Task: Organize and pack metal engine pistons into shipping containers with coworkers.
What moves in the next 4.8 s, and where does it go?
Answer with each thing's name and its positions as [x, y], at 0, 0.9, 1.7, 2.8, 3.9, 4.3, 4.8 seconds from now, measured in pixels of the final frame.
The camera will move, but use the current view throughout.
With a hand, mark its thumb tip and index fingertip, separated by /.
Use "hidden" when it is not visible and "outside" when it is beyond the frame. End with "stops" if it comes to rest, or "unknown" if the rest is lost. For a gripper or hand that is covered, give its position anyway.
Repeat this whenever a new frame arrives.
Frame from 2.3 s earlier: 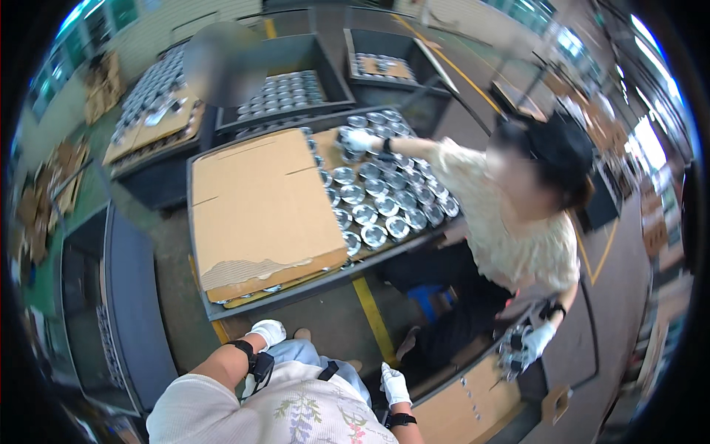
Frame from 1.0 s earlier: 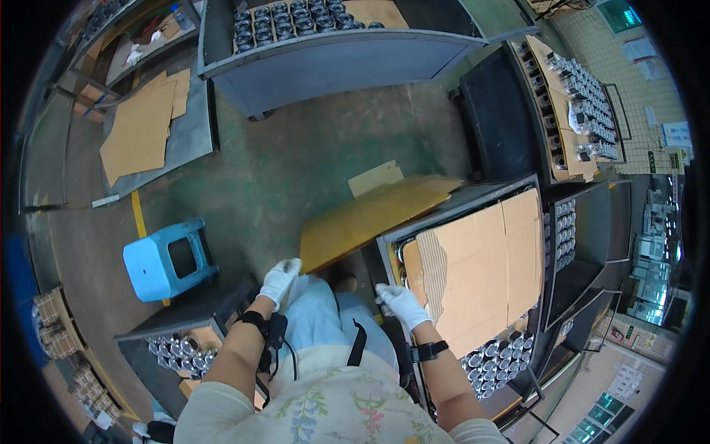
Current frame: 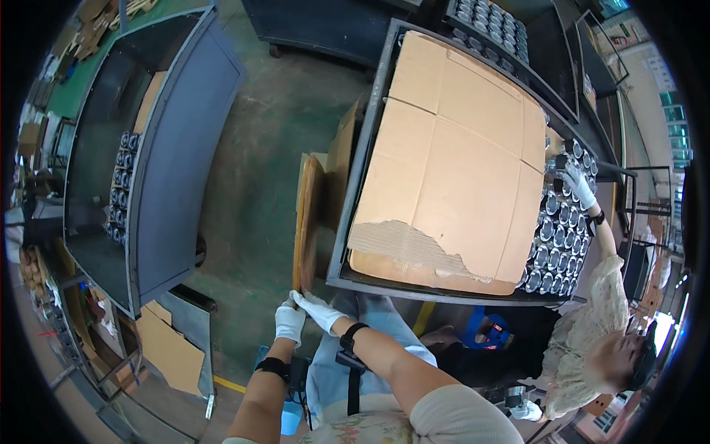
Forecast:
stained cardboard sheet with yellow taped edges: [309, 222] [281, 233] [292, 239] [275, 235] [239, 111] [337, 110] [393, 173]
left hand: [302, 304]/[296, 300] [266, 246]/[259, 243] [283, 191]/[284, 162] [260, 159]/[250, 154] [110, 142]/[113, 152] [156, 107]/[168, 125] [247, 97]/[250, 86]

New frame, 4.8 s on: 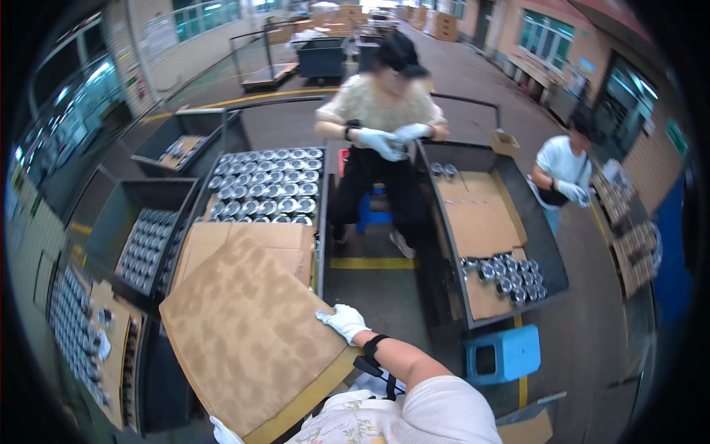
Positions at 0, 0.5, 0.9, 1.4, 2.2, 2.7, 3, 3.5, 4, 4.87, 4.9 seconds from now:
stained cardboard sheet with yellow taped edges: [251, 333] [264, 328] [268, 329] [267, 331] [273, 334] [275, 334] [276, 334] [275, 334] [278, 332] [254, 303] [251, 302]
left hand: [218, 420]/[213, 419] [231, 414]/[227, 415] [240, 410]/[247, 420] [257, 417]/[270, 423] [263, 419]/[268, 427] [265, 418]/[273, 427] [267, 422]/[260, 424] [262, 420]/[268, 428] [251, 422]/[268, 436] [242, 425]/[268, 428] [241, 424]/[268, 427]
right hand: [319, 314]/[335, 312] [332, 316]/[345, 313] [349, 323]/[360, 320] [362, 318]/[375, 314] [374, 315]/[377, 313] [378, 318]/[378, 310] [371, 318]/[370, 312] [368, 322]/[371, 314] [361, 305]/[367, 307] [337, 257]/[343, 264] [333, 253]/[340, 262]

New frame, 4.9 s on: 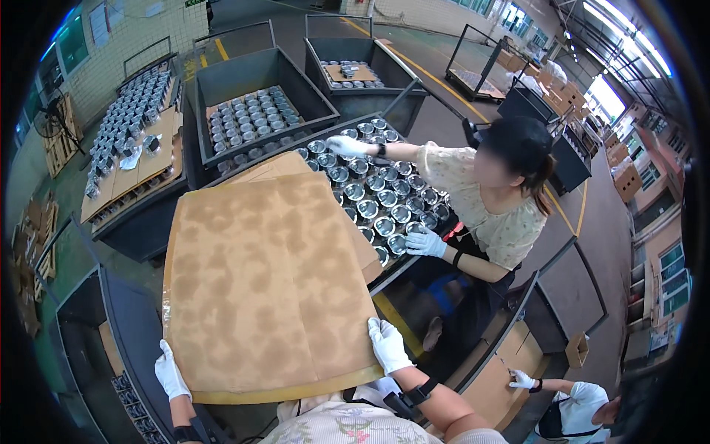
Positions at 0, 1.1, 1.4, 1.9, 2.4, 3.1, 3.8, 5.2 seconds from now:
stained cardboard sheet with yellow taped edges: [264, 283] [380, 176] [383, 171] [382, 181] [383, 186] [379, 194] [396, 183] [396, 183]
left hand: [161, 342]/[178, 360] [331, 238]/[342, 254] [358, 227]/[366, 243] [364, 252]/[366, 269] [366, 256]/[364, 276] [371, 262]/[368, 279] [251, 321]/[242, 330] [249, 318]/[234, 310]
right hand: [371, 321]/[370, 328] [456, 179]/[456, 190] [458, 168]/[461, 181] [451, 178]/[457, 189] [453, 185]/[459, 195] [455, 185]/[461, 190] [383, 265]/[383, 250] [384, 335]/[387, 340]

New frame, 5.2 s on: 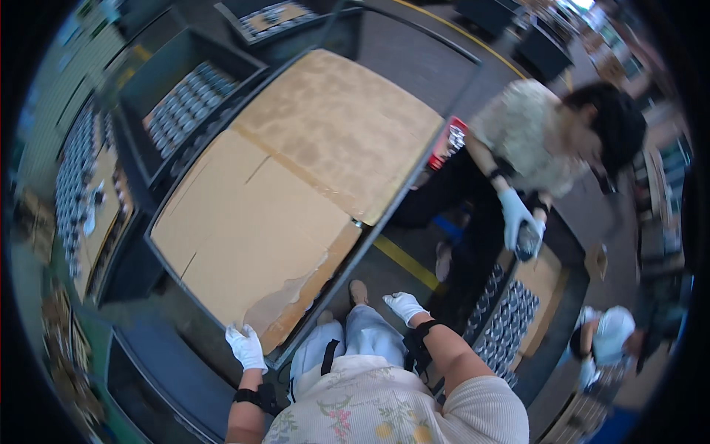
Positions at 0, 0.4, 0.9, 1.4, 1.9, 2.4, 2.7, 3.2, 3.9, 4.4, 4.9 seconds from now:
left hand: [246, 328]/[230, 325] [270, 297]/[264, 285] [346, 343]/[349, 336] [347, 409]/[340, 398] [365, 423]/[358, 419] outside outside [401, 440]/[396, 437] [395, 425]/[389, 420] [380, 437]/[379, 433] [397, 437]/[390, 435]
right hand: [384, 298]/[391, 299] [357, 373]/[361, 374] [367, 426]/[363, 425] [374, 443]/[372, 443] [408, 440]/[411, 437] [420, 443]/[419, 438] [449, 434]/[454, 423] [422, 433]/[424, 420] [404, 433]/[399, 424] [418, 423]/[412, 416] [432, 408]/[427, 401]

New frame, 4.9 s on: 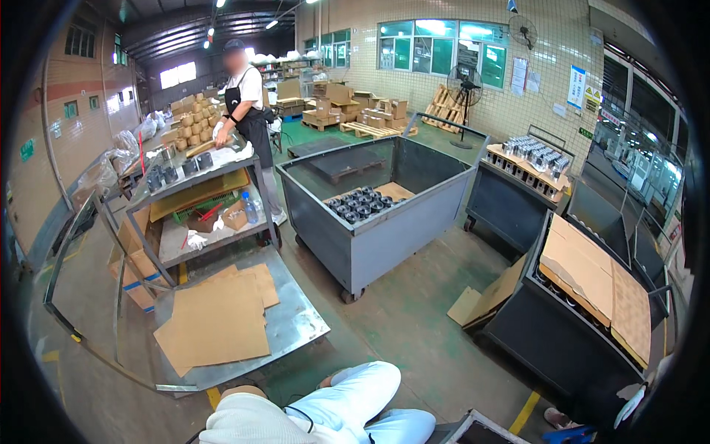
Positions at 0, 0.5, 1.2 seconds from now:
left hand: [290, 404]/[286, 397] [305, 416]/[301, 416] [312, 375]/[308, 372]

